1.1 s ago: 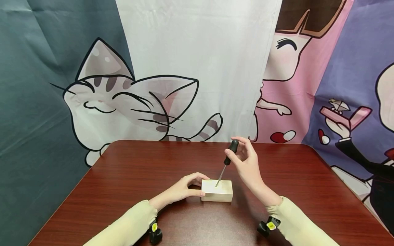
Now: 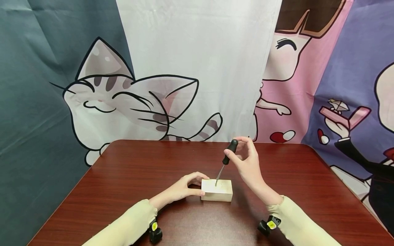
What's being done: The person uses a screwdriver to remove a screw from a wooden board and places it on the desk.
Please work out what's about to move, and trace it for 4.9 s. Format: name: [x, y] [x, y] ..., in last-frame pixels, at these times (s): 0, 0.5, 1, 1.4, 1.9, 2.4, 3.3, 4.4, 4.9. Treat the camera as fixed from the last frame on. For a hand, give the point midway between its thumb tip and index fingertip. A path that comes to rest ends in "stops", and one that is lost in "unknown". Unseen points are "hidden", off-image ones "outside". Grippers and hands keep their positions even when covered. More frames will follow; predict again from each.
black-handled screwdriver: [227, 159] [229, 159] [228, 159] [228, 159] [229, 159] [228, 160] [234, 155] [249, 162] [257, 174]
right hand: [230, 146] [231, 147] [230, 144] [232, 143] [233, 143] [232, 146] [238, 144] [260, 161] [267, 173]

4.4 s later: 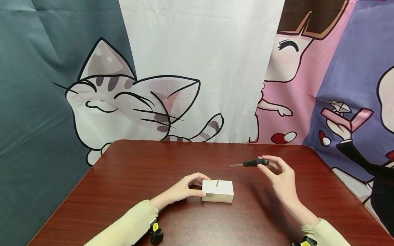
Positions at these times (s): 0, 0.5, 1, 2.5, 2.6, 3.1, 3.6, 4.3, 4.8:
black-handled screwdriver: [250, 163] [258, 175] [256, 184] [252, 191] stops
small metal screw: [217, 183] [217, 183] [217, 183] [218, 183] [218, 183] [218, 183] [215, 178] [192, 179] [180, 180]
left hand: [208, 188] [208, 188] [208, 188] [220, 184] [219, 184] [219, 184] [215, 179] [192, 180] [180, 182]
right hand: [261, 162] [269, 175] [265, 185] [259, 196] [259, 197] [259, 198] stops

